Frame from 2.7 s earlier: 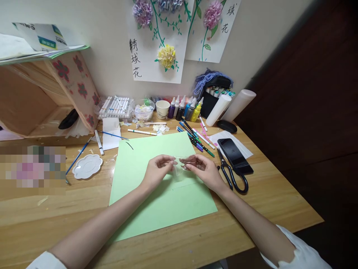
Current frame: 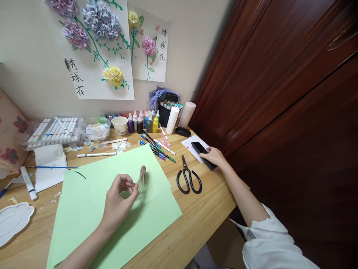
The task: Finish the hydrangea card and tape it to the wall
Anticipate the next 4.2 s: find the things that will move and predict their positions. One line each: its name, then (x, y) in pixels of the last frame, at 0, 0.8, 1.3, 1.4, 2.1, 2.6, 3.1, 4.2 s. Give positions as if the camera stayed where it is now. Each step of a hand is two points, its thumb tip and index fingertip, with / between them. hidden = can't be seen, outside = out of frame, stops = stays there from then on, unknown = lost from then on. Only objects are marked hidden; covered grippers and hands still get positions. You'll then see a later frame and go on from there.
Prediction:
clear plastic bag of brown clay: (142, 177) (142, 178) (142, 177) (142, 176) (141, 177) (141, 177) (141, 178) (128, 180)
black smartphone: (204, 155) (199, 149) (202, 149) stops
white paper sheet: (195, 147) (195, 147) (192, 153) (192, 152) (194, 155) stops
left hand: (138, 184)/(132, 182) (137, 185)/(133, 183) (137, 184)/(133, 184) (136, 184)/(133, 184) (136, 186)/(134, 186) (136, 186)/(134, 187) (136, 187)/(134, 187) (127, 179)/(121, 182)
right hand: (200, 153)/(206, 149) (198, 151)/(204, 137) (187, 150)/(183, 151) (185, 148)/(182, 149) (168, 141)/(164, 139) (164, 141)/(165, 142) (167, 145)/(163, 144) (109, 150)/(116, 154)

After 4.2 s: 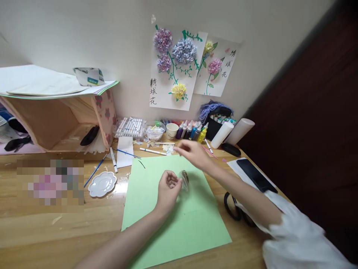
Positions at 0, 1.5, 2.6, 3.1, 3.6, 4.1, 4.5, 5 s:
clear plastic bag of brown clay: (184, 180) (193, 178) (189, 184) (188, 191) (190, 173) (192, 166) stops
left hand: (184, 179)/(177, 180) (189, 178)/(193, 178) (191, 183)/(191, 192) (195, 181)/(192, 192) (189, 166)/(188, 168) (210, 183)/(212, 177) (189, 163)/(189, 158) (190, 160)/(188, 162)
right hand: (174, 149)/(177, 153) (204, 178)/(202, 179) (193, 189)/(190, 179) (193, 192)/(192, 192) (212, 170)/(208, 164) (203, 176)/(201, 179) (206, 171)/(197, 179) (202, 174)/(195, 183)

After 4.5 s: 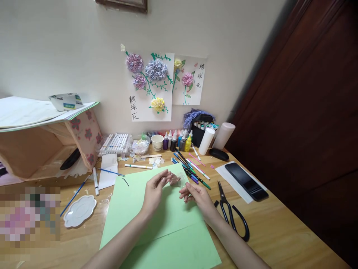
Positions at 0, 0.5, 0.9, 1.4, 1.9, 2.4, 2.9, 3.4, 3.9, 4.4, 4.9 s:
clear plastic bag of brown clay: (173, 179) (173, 179) (173, 181) (181, 177) stops
light green card with a drawn stem: (154, 203) (154, 203) (154, 203) (154, 203) (154, 203) (156, 204) (158, 217) stops
left hand: (169, 177)/(170, 171) (168, 174)/(170, 176) (170, 175)/(172, 175) (172, 184)/(172, 188) (154, 196)/(159, 196) (116, 210)/(115, 200) (116, 220)/(116, 210) stops
right hand: (186, 183)/(180, 192) (182, 188)/(178, 197) (177, 192)/(171, 191) (179, 193)/(177, 179) (177, 198)/(175, 202) (173, 207)/(172, 211) (141, 212)/(145, 207) (132, 199)/(131, 198) (135, 204)/(129, 202) (134, 220)/(124, 203) (134, 196)/(132, 176)

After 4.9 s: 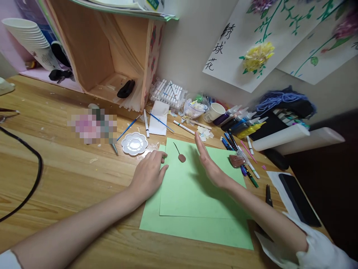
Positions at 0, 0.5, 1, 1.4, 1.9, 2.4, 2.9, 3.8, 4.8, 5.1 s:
thin pink sculpting tool: (248, 151) (248, 151) (251, 150) (253, 149) (257, 138) (209, 150) (200, 151) (199, 151) (192, 155) (191, 159)
left hand: (165, 165)/(166, 158) (165, 164)/(163, 162) (164, 163)/(164, 155) (167, 162)/(165, 154) (166, 162)/(166, 155) (163, 162)/(166, 161) (163, 162)/(166, 160) (163, 162)/(166, 160) (169, 165)/(172, 166) (168, 165)/(173, 166)
right hand: (196, 155)/(193, 134) (160, 152)/(162, 130) (184, 133)/(178, 123) (250, 147)/(251, 146) (255, 145)/(246, 141) (204, 153)/(201, 146) (201, 147)/(195, 150) (201, 146)/(199, 149) (196, 158)/(189, 151) (195, 160)/(192, 161)

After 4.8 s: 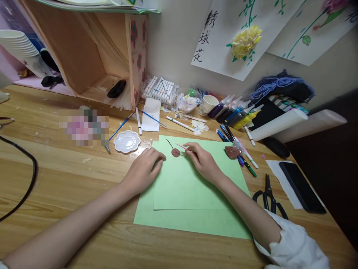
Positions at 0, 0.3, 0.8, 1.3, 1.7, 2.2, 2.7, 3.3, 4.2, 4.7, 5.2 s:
thin pink sculpting tool: (185, 149) (184, 153) (185, 152) (185, 153) (201, 146) (257, 149) (255, 152) stops
pink flat-bladed sculpting tool: hidden hidden hidden hidden hidden hidden hidden hidden (249, 145) (235, 149) (186, 154)
left hand: (161, 161)/(165, 161) (160, 161)/(165, 161) (160, 161)/(166, 161) (161, 162)/(165, 161) (172, 168)/(178, 153) (179, 169)/(187, 151) (173, 156)/(178, 137) (161, 153)/(169, 141) (164, 153)/(172, 144) stops
right hand: (189, 151)/(181, 146) (187, 153)/(185, 155) (186, 150)/(186, 153) (184, 152)/(185, 155) (206, 146)/(206, 148) (264, 143)/(263, 147) (179, 168)/(172, 154) (170, 172)/(169, 149) (242, 143)/(244, 141) (236, 147)/(232, 148) (193, 155)/(188, 155)

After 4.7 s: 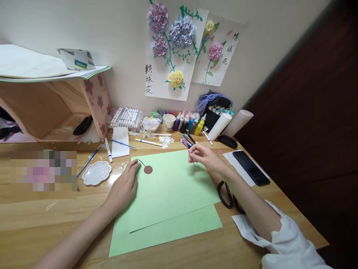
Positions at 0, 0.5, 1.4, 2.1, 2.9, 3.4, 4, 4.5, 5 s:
pink flat-bladed sculpting tool: (190, 155) (155, 170) (157, 168) (156, 172) (156, 174) (157, 171) (158, 168) stops
right hand: (190, 154)/(189, 155) (160, 170)/(157, 170) (163, 168)/(162, 167) (162, 172)/(156, 172) (163, 176)/(157, 178) (162, 175)/(157, 175) (166, 169)/(161, 167) (164, 169)/(157, 168) (161, 168)/(157, 169)

